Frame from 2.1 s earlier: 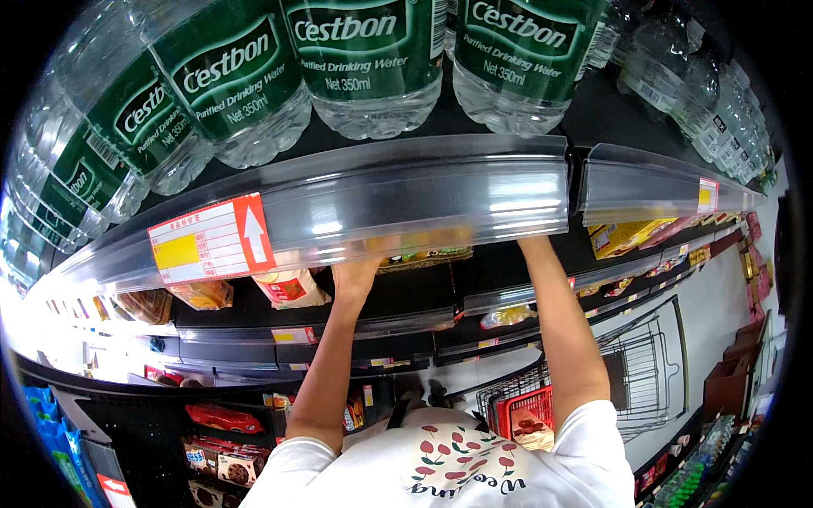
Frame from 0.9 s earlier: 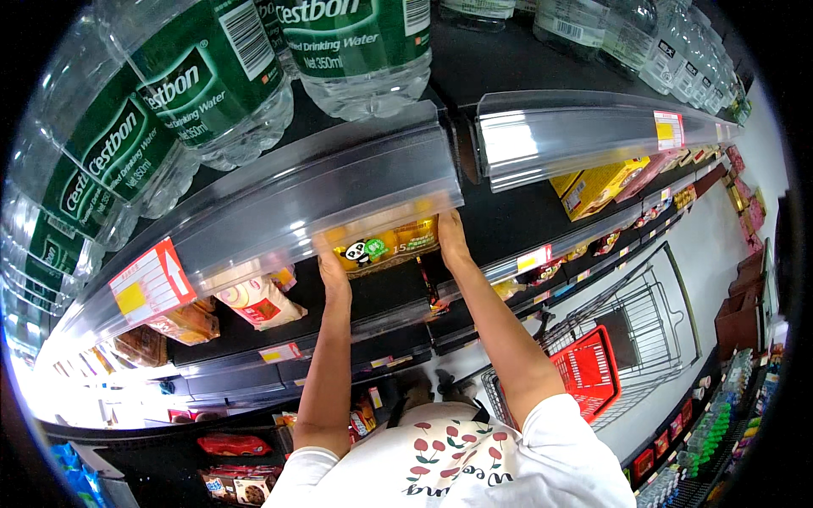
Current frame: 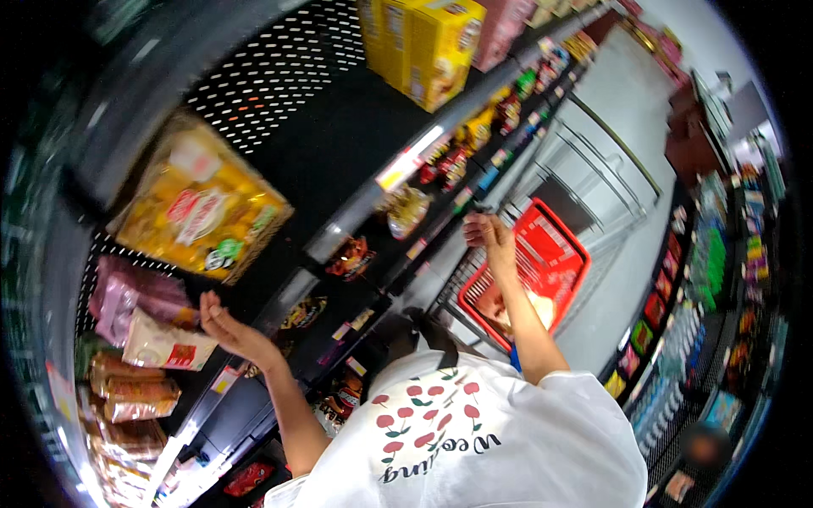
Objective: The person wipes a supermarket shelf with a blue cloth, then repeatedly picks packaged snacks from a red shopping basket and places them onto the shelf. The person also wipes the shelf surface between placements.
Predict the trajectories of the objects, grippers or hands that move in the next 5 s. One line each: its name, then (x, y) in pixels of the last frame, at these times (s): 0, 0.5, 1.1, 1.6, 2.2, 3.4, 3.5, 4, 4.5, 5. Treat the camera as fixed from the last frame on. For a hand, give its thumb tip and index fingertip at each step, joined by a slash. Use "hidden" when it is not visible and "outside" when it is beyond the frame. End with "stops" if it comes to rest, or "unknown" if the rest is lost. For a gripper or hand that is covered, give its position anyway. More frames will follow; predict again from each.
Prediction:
stack of beige chocolate snack pouches: (533, 311) (522, 313) (520, 302) (544, 253) (465, 258) (327, 124) (328, 126) (318, 112) (303, 79) (303, 79)
stack of beige chocolate snack pouches: (498, 306) (498, 306) (498, 306) (498, 306) (498, 306) (498, 306) (498, 306) (498, 306) (498, 306) (525, 312)
left hand: (213, 307)/(207, 293) (304, 282)/(298, 264) (387, 277)/(385, 265) (471, 306)/(448, 255) (453, 296)/(436, 257) (308, 124)/(269, 126) (308, 127)/(267, 130) (312, 144)/(263, 144) (369, 215)/(339, 186) (367, 224)/(346, 187)
right hand: (483, 221)/(471, 221) (542, 319)/(542, 320) (513, 307)/(515, 311) (575, 267)/(579, 266) (535, 195)/(519, 162) (337, 104)/(332, 75) (336, 102)/(330, 75) (343, 106)/(343, 74) (519, 246)/(521, 226) (535, 326)/(546, 326)

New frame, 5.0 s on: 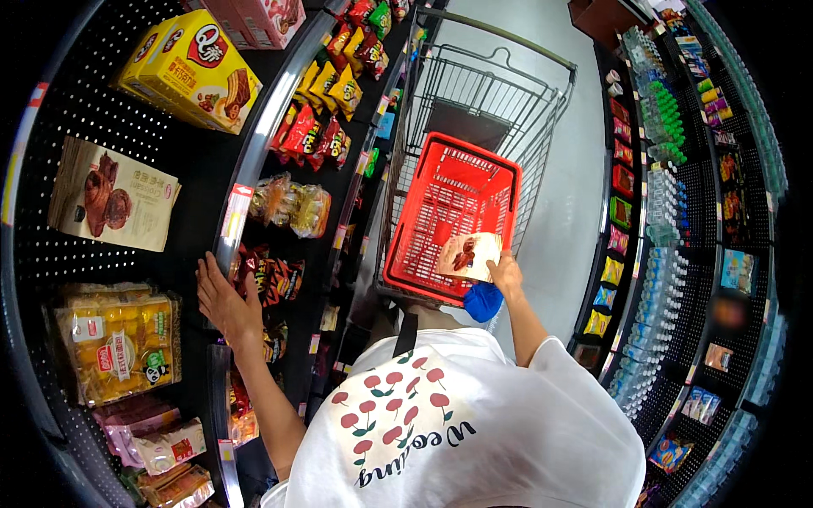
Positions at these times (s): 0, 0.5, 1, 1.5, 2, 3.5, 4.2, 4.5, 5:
stack of beige chocolate snack pouches: (469, 255) (463, 249) (450, 208) (320, 253) (200, 282) (141, 207) (132, 207) stops
left hand: (246, 273)/(208, 254) (248, 275)/(209, 253) (277, 271)/(240, 245) (354, 292)/(333, 235) (282, 308)/(253, 282) (183, 233)/(156, 239) (190, 242)/(158, 253) (237, 281)/(195, 274) (244, 289)/(197, 269)
right hand: (489, 262)/(502, 255) (479, 256)/(483, 252) (510, 179)/(517, 186) (359, 125)/(377, 131) (277, 249)/(254, 186) (179, 195)/(165, 157) (188, 194)/(176, 154) (372, 254)/(372, 228) (410, 300)/(413, 280)

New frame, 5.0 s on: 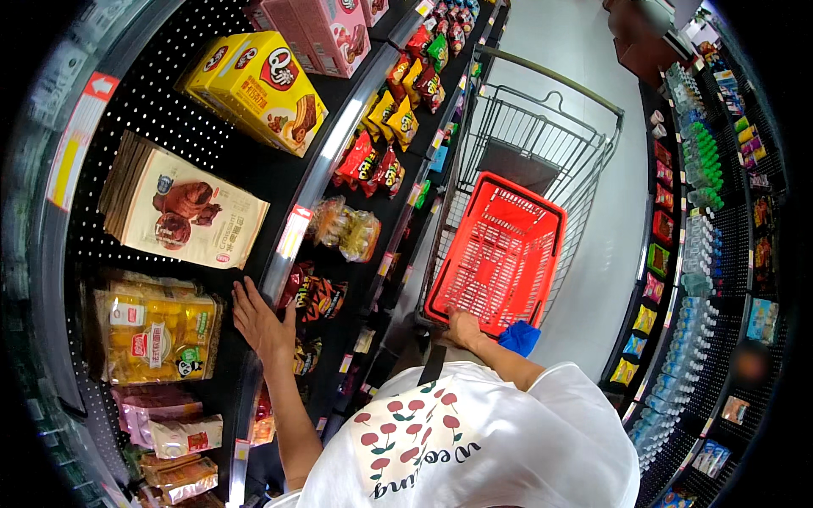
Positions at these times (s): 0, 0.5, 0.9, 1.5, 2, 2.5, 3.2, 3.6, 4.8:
red plastic shopping basket: (498, 258) (504, 244) (510, 226) (517, 194) (516, 169) (517, 160) (515, 156) (511, 157) (512, 141)
left hand: (289, 303)/(245, 278) (287, 307)/(244, 280) (287, 308)/(242, 281) (287, 309)/(240, 284) (287, 316)/(241, 292) (287, 309)/(240, 294) (285, 297)/(232, 297) (281, 304)/(236, 294) (296, 136)/(236, 133)
right hand: (446, 333)/(452, 315) (450, 316)/(456, 297) (460, 298)/(458, 277) (468, 264)/(467, 243) (474, 237)/(472, 215) (470, 229)/(471, 210) (464, 229)/(467, 210) (463, 223)/(468, 213) (303, 80)/(296, 35)

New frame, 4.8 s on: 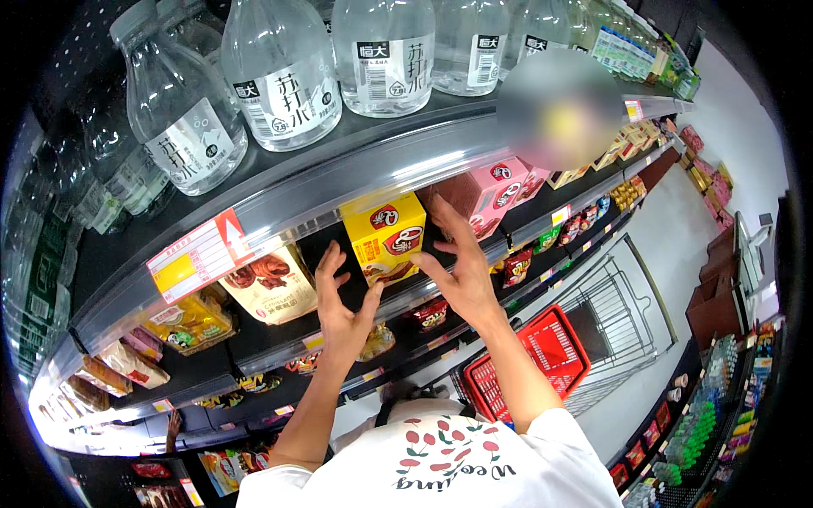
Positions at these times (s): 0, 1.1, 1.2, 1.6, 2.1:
yellow chocolate cake box: (391, 253) (513, 343) (538, 352) (551, 384) (543, 376)
left hand: (381, 287)/(339, 247) (466, 346)/(481, 300) (462, 336)/(474, 296) (408, 315)/(406, 294) (391, 319)/(387, 293)
right hand: (417, 259)/(443, 204) (518, 366)/(548, 335) (537, 369)/(564, 354) (549, 387)/(564, 392) (543, 386)/(555, 389)

